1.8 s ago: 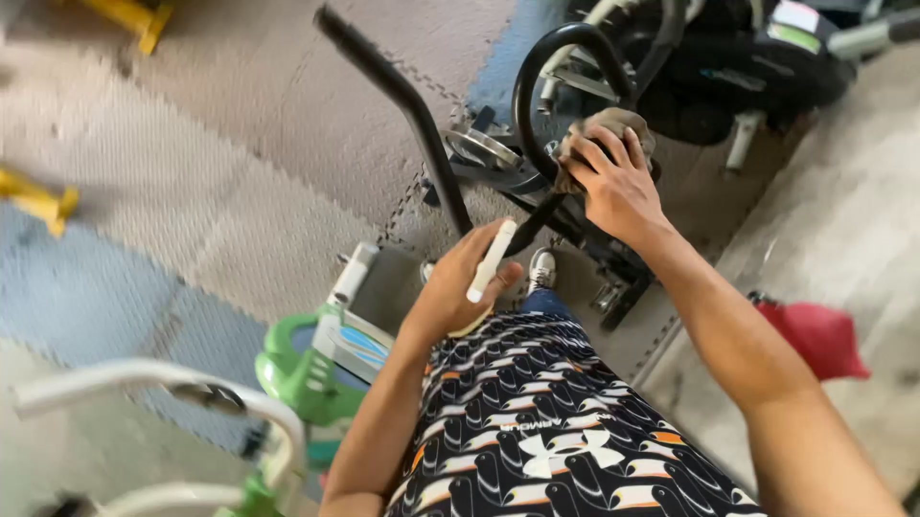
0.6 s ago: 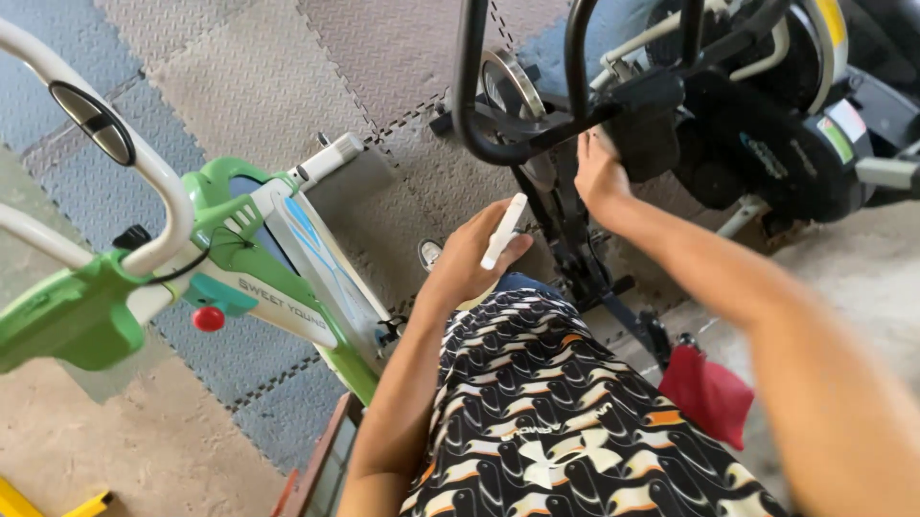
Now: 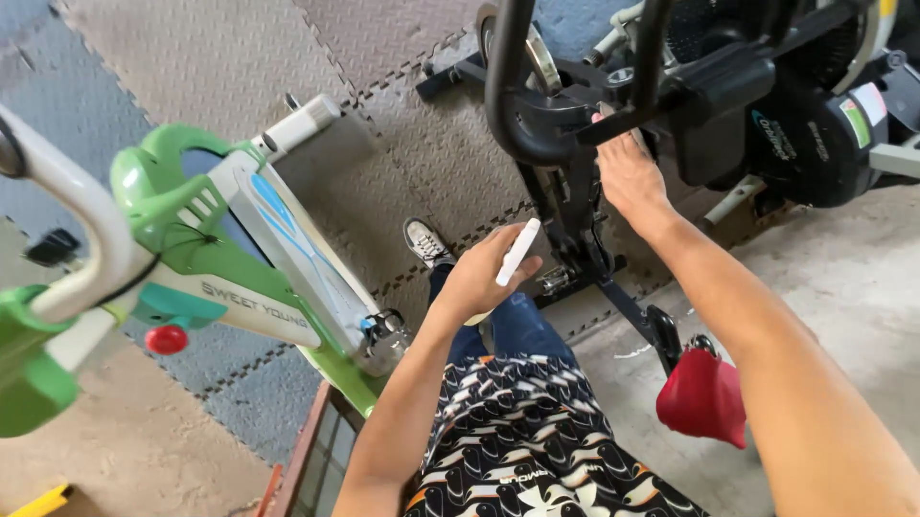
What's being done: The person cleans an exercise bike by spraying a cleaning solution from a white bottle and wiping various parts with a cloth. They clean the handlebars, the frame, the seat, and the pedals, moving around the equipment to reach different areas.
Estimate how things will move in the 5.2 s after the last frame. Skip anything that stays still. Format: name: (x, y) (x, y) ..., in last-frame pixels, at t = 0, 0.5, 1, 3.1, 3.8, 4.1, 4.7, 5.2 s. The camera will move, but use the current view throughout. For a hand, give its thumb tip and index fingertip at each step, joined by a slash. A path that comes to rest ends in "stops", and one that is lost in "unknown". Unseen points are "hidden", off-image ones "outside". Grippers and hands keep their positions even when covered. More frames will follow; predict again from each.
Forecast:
white spray bottle: (509, 267) (501, 257) (473, 224) (421, 125) (407, 117) (413, 131) (442, 176) (459, 163)
gray-brown cleaning cloth: (615, 122) (572, 103) (549, 104) hidden (424, 102) (448, 107) (484, 136) (495, 136)
left hand: (539, 263)/(528, 221) (530, 246)/(514, 216) (492, 206)/(478, 189) (426, 111)/(418, 109) (414, 103)/(405, 102) (419, 115)/(407, 113) (454, 166)/(438, 158) (469, 155)/(456, 148)
right hand: (607, 161)/(601, 123) (556, 140)/(547, 116) (542, 126)/(533, 103) unknown

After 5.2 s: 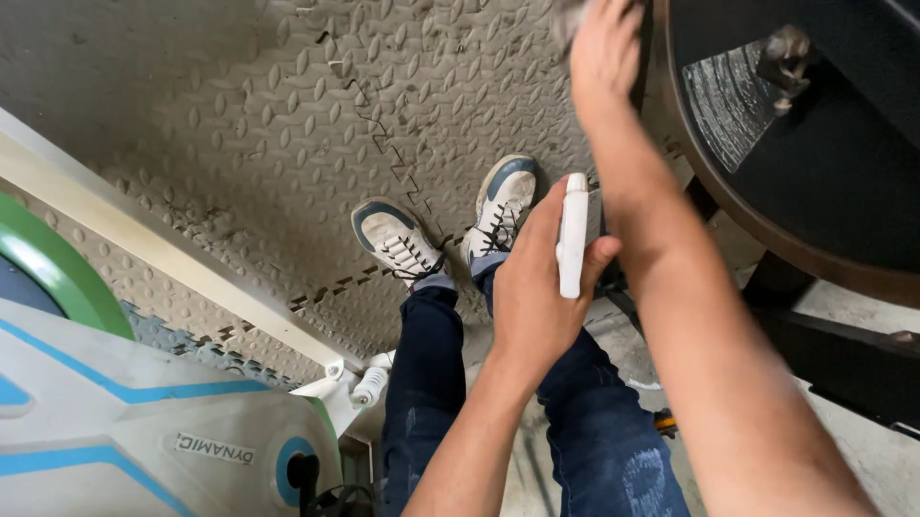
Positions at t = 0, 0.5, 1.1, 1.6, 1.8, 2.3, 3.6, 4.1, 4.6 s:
white spray bottle: (571, 247) (579, 239) (554, 261) (562, 295) (575, 311) (585, 318) (633, 369) (643, 441) (625, 474)
gray-brown cleaning cloth: (578, 22) (588, 54) (599, 93) (619, 123) (615, 145) (602, 112) (682, 201) (762, 252) (789, 297)
left hand: (618, 243)/(563, 180) (628, 229)/(574, 166) (602, 257)/(557, 191) (606, 294)/(558, 233) (618, 312)/(572, 249) (628, 320)/(586, 260) (669, 377)/(640, 322) (683, 455)/(655, 394) (662, 487)/(634, 424)
right hand: (601, 26)/(609, 6) outside (611, 108)/(629, 77) (599, 143)/(647, 107) (595, 162)/(640, 133) (595, 141)/(628, 97) (658, 231)/(665, 201) (747, 279)/(771, 252) (773, 324)/(785, 296)

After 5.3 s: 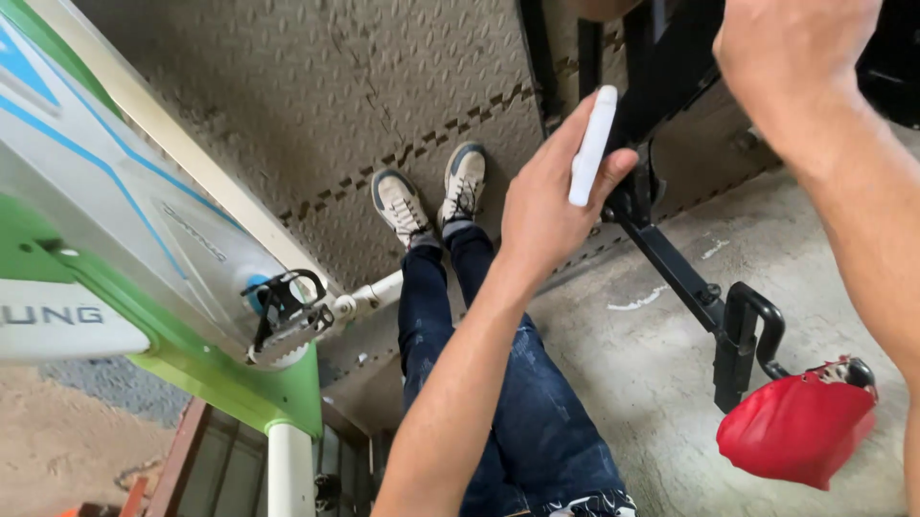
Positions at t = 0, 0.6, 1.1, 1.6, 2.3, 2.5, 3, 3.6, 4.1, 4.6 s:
white spray bottle: (586, 161) (588, 174) (568, 180) (532, 194) (514, 191) (518, 179) (525, 149) (518, 147) (512, 152) (504, 171)
gray-brown cleaning cloth: outside outside outside (624, 84) (596, 120) (586, 112) (550, 80) (536, 105) (542, 104) (545, 111)
left hand: (635, 161)/(598, 93) (646, 157)/(600, 89) (622, 150)/(578, 90) (569, 173)/(539, 136) (537, 178)/(515, 158) (540, 168)/(519, 146) (544, 138)/(521, 119) (536, 135)/(511, 123) (533, 137)/(511, 126) (525, 159)/(501, 143)
right hand: (740, 26)/(738, 11) outside (758, 8)/outside (633, 120)/(625, 83) (600, 146)/(596, 114) (583, 136)/(586, 110) (540, 100)/(547, 75) (521, 127)/(556, 97) (528, 123)/(558, 96) (543, 136)/(532, 104)

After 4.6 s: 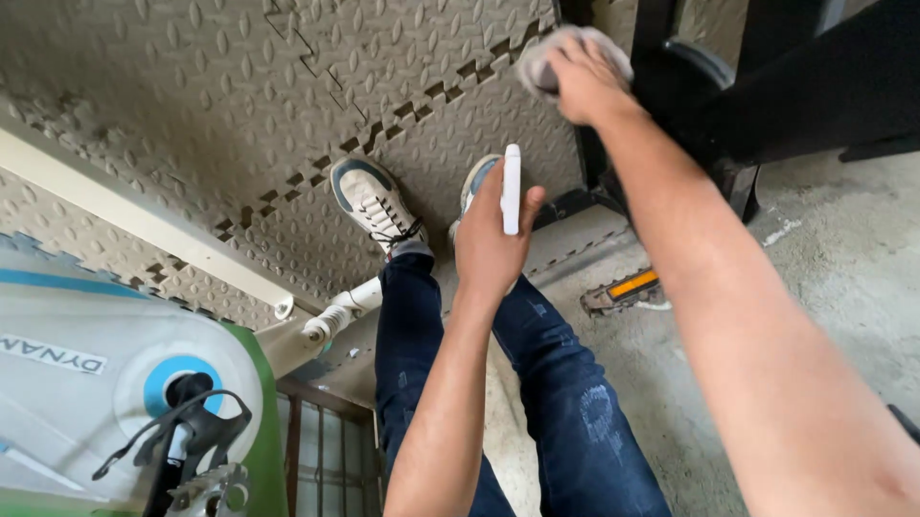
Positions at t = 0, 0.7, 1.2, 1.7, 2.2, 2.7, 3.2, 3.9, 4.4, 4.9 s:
white spray bottle: (509, 205) (526, 203) (535, 224) (570, 340) (624, 344) (609, 335) (562, 326) (559, 317) (568, 334) (559, 304)
gray-brown cleaning cloth: (571, 60) (576, 115) (585, 153) (600, 214) (610, 190) (646, 232) (672, 266) (636, 315) (648, 341) (682, 328)
bike pedal with orange reflector: (624, 292) (624, 292) (624, 292) (628, 283) (614, 270) (660, 291) (681, 307) (657, 293) (669, 326) (647, 322)
left hand: (543, 190)/(504, 156) (562, 194)/(522, 152) (572, 214)/(539, 172) (623, 341)/(600, 287) (662, 341)/(640, 292) (639, 311)/(628, 283) (612, 296)/(587, 276) (592, 281)/(581, 253) (602, 301)/(598, 279) (578, 277)/(581, 251)
right hand: (567, 99)/(552, 48) (587, 138)/(585, 126) (587, 153)/(578, 151) (610, 217)/(596, 206) (610, 191)/(613, 173) (643, 236)/(631, 226) (683, 270)/(663, 235) (631, 307)/(627, 293) (639, 353)/(660, 329) (658, 358)/(664, 329)

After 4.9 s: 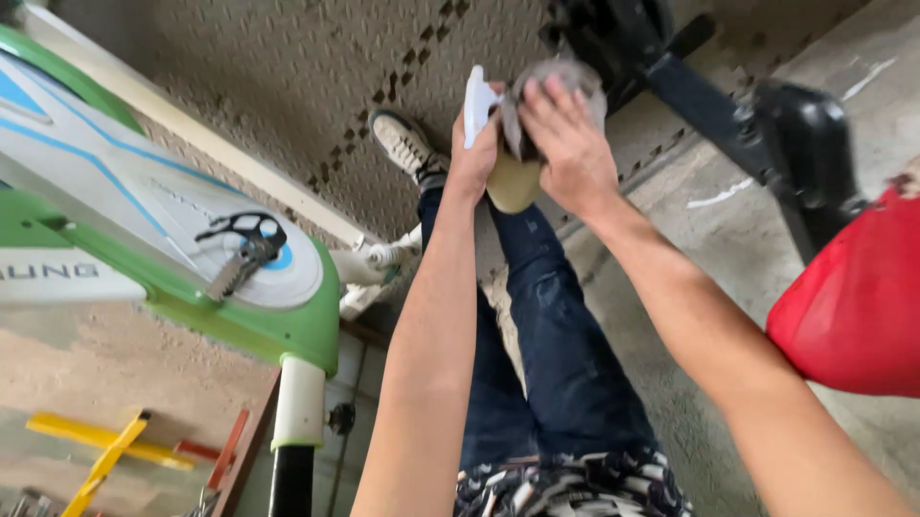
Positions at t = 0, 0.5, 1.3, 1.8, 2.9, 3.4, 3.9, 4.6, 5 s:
white spray bottle: (497, 146) (502, 148) (492, 129) (496, 120) (483, 127) (497, 152) (485, 141) (493, 136) (498, 132)
gray-brown cleaning cloth: (553, 101) (570, 102) (552, 89) (546, 91) (593, 20) (605, 47) (592, 58) (612, 62) outside
bike pedal with orange reflector: (529, 109) (527, 92) (513, 84) stops
left hand: (501, 114)/(501, 93) (510, 116)/(500, 91) (512, 133)/(493, 78) (505, 116)/(485, 69) (500, 124)/(481, 74) (513, 155)/(512, 105) (501, 143)/(498, 93) (509, 143)/(511, 85) (514, 134)/(517, 73)
right hand: (554, 144)/(530, 100) (560, 139)/(541, 99) (546, 124)/(526, 95) (517, 111)/(514, 88) (589, 51)/(593, 16) (594, 98)/(589, 54) (578, 72)/(574, 49) (586, 84)/(598, 50) (621, 24)/outside

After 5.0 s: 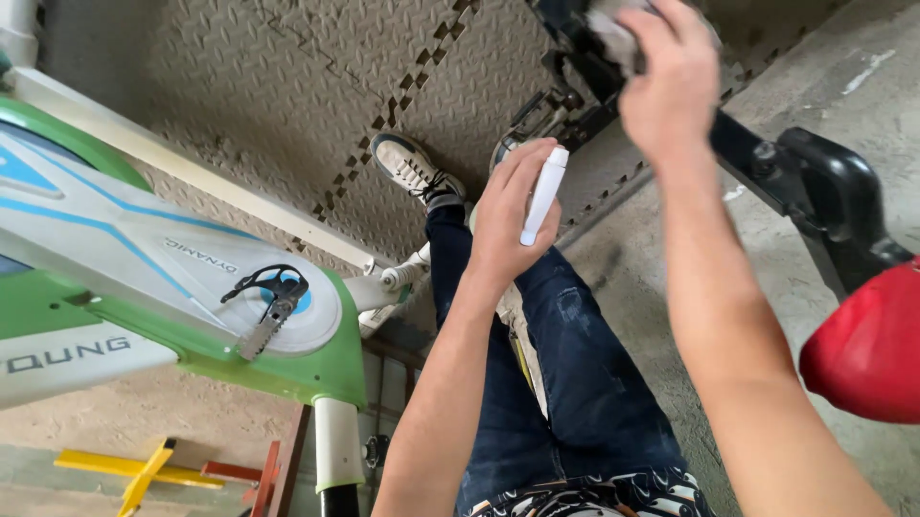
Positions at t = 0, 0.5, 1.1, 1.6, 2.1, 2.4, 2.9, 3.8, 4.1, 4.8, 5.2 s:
white spray bottle: (533, 201) (545, 213) (605, 353) outside outside outside hidden outside outside outside (741, 312)
gray-brown cleaning cloth: (632, 32) (628, 84) (604, 118) (671, 227) (842, 256) (857, 208) (919, 192) (906, 484) outside (667, 459) (613, 308)
left hand: (548, 200)/(551, 147) (558, 207)/(567, 154) (645, 322)/(641, 267) outside outside unknown
right hand: (639, 71)/(623, 29) (620, 132)/(625, 60) (610, 156)/(605, 99) (681, 277)/(664, 202) (810, 314)/(804, 240) (818, 262)/(828, 184) (851, 244)/(917, 155) outside outside (649, 492)/(672, 465) (601, 330)/(616, 300)

